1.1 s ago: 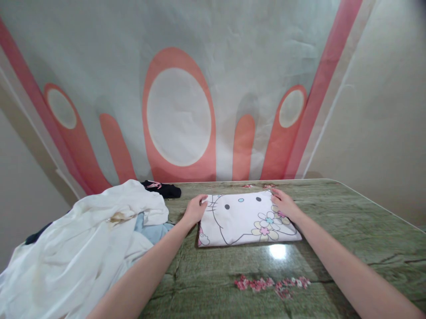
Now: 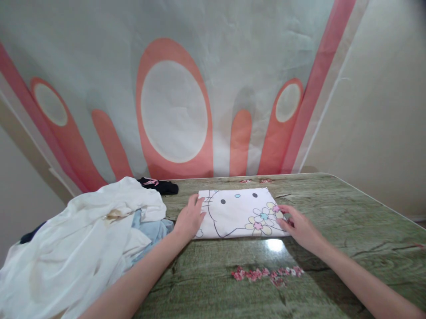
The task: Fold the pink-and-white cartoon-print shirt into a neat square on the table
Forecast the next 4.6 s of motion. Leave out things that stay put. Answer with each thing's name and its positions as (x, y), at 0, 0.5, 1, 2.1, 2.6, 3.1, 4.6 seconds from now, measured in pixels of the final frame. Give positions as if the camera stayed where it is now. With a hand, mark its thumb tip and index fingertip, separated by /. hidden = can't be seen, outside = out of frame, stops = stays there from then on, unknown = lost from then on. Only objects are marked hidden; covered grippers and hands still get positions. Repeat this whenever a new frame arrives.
left hand: (206, 213)/(209, 200) (249, 266)/(249, 236) (231, 263)/(228, 232) (199, 211)/(196, 205) (199, 212)/(200, 205) (197, 212)/(197, 205) (196, 204)/(201, 196)
right hand: (280, 220)/(278, 208) (262, 262)/(249, 235) (267, 260)/(256, 230) (264, 195)/(266, 190) (267, 194)/(269, 189) (267, 196)/(268, 190) (272, 195)/(267, 191)

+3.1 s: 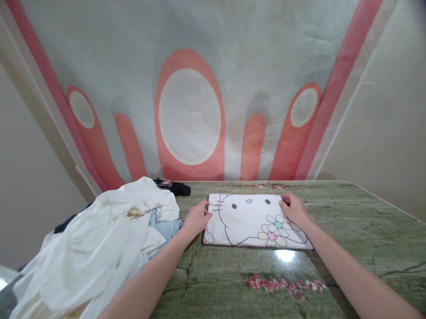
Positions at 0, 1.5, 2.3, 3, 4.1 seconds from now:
pink-and-white cartoon-print shirt: (253, 220) (249, 216) (267, 217) (265, 212) (254, 209)
left hand: (210, 214)/(210, 207) (210, 206)/(214, 198) (246, 211)/(245, 198) (241, 206)/(240, 193) (311, 249)/(300, 219)
right hand: (282, 201)/(282, 196) (287, 201)/(282, 197) (309, 235)/(296, 242) (282, 224)/(280, 225) (309, 215)/(306, 217)

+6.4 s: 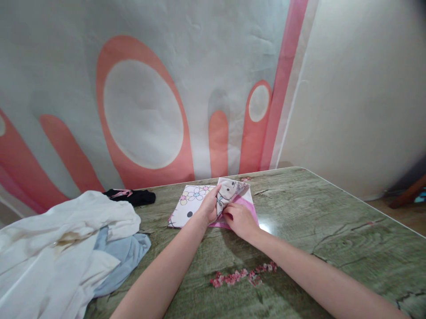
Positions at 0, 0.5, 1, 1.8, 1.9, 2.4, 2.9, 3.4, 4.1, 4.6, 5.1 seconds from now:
pink-and-white cartoon-print shirt: (209, 202) (210, 203) (211, 207) (226, 207) (225, 208) (222, 207) (223, 207) (222, 205) (225, 206) stops
left hand: (223, 186)/(231, 186) (224, 183)/(231, 184) (238, 198)/(245, 199) (192, 224)/(198, 216) (190, 227)/(198, 219) (201, 248)/(211, 234) (203, 233)/(205, 211) (208, 196)/(215, 194) (208, 189)/(215, 186) (208, 188)/(214, 185) (208, 185)/(212, 184)
right hand: (226, 214)/(223, 216) (224, 226)/(222, 215) (238, 214)/(236, 214) (258, 196)/(252, 187) (258, 194)/(252, 186) (230, 224)/(229, 224) (222, 221)/(219, 223) (220, 213)/(221, 216) (236, 211)/(242, 209) (236, 206)/(237, 207) (240, 205)/(235, 202)

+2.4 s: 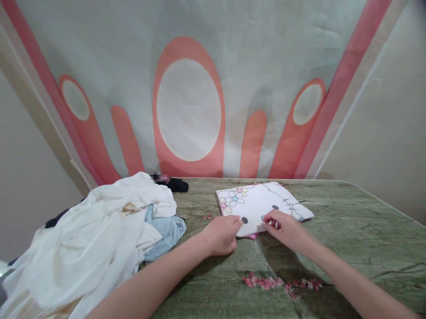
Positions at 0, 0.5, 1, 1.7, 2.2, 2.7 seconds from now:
left hand: (236, 241)/(247, 229) (242, 227)/(244, 206) (247, 192)/(253, 191) (247, 185)/(254, 183) (247, 184)/(253, 182) (248, 181)/(252, 181)
right hand: (266, 224)/(264, 224) (259, 220)/(254, 221) (258, 212)/(258, 214) (270, 213)/(276, 212) (271, 208)/(272, 209) (276, 208)/(269, 204)

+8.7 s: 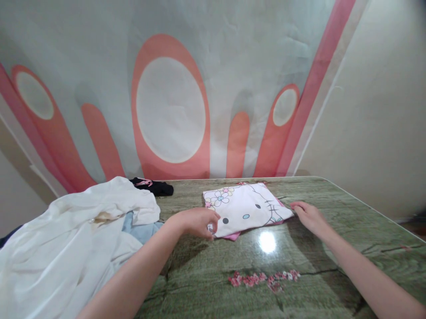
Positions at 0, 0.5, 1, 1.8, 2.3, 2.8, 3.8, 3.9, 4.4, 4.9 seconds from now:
pink-and-white cartoon-print shirt: (246, 208) (244, 205) (243, 205) (240, 206) (241, 210) (240, 210) (241, 214) stops
left hand: (214, 239)/(220, 232) (235, 228)/(238, 213) unknown
right hand: (295, 206)/(289, 205) (270, 200)/(278, 202) (273, 199)/(274, 197) (262, 202)/(258, 193) (251, 200)/(251, 190) (256, 206)/(255, 196) (232, 219)/(225, 207) (217, 226)/(212, 210) (212, 263)/(205, 234) (192, 259)/(192, 227)

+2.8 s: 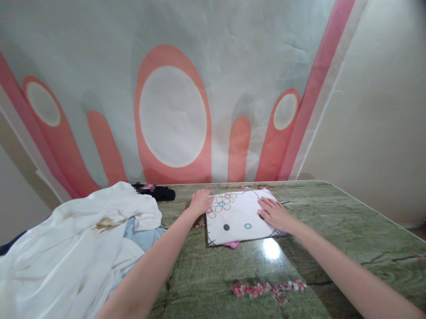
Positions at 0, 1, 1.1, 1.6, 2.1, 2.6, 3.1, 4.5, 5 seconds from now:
pink-and-white cartoon-print shirt: (243, 215) (244, 220) (244, 221) (241, 220) (241, 221) (237, 220) (233, 213) (234, 208) (236, 210)
left hand: (216, 198)/(214, 193) (205, 201)/(206, 197) (204, 201)/(205, 197) (204, 202)/(204, 197) (200, 201)/(200, 198) (211, 206)/(215, 202) (218, 212)/(221, 201) (232, 242)/(231, 239) (209, 239)/(213, 238)
right hand: (258, 212)/(258, 201) (234, 225)/(227, 213) (220, 233)/(214, 216) (214, 272)/(207, 241) (194, 268)/(194, 234) (255, 221)/(262, 210) (252, 212)/(257, 200) (273, 203)/(278, 207) (278, 213)/(286, 217)

